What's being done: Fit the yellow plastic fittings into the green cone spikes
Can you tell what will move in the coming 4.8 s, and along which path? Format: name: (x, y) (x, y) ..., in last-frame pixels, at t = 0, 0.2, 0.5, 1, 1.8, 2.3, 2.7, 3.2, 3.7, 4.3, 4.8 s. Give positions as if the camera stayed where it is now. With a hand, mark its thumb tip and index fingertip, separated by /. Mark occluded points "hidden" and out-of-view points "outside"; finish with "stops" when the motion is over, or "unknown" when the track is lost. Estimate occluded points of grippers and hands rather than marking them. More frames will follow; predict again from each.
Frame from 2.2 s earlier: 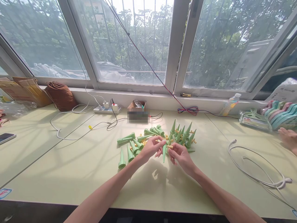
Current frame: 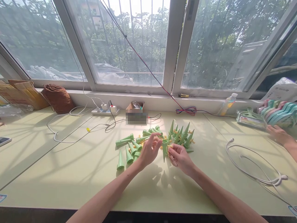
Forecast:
yellow plastic fitting: (170, 146) (170, 146) (170, 146) (170, 147) (169, 150) (169, 151) (169, 151) (168, 152) stops
left hand: (162, 140)/(162, 138) (160, 135)/(160, 150) (164, 141)/(161, 160) (166, 148)/(163, 160) (165, 143)/(161, 157) (164, 145)/(160, 155) (164, 146)/(160, 155) (164, 147)/(161, 155) (164, 149)/(160, 156) (165, 150)/(159, 155) (165, 150)/(162, 154)
right hand: (169, 147)/(172, 153) (169, 147)/(172, 153) (169, 148)/(172, 153) (169, 149)/(171, 154) (167, 151)/(171, 157) (167, 152)/(171, 157) (166, 153)/(171, 158) stops

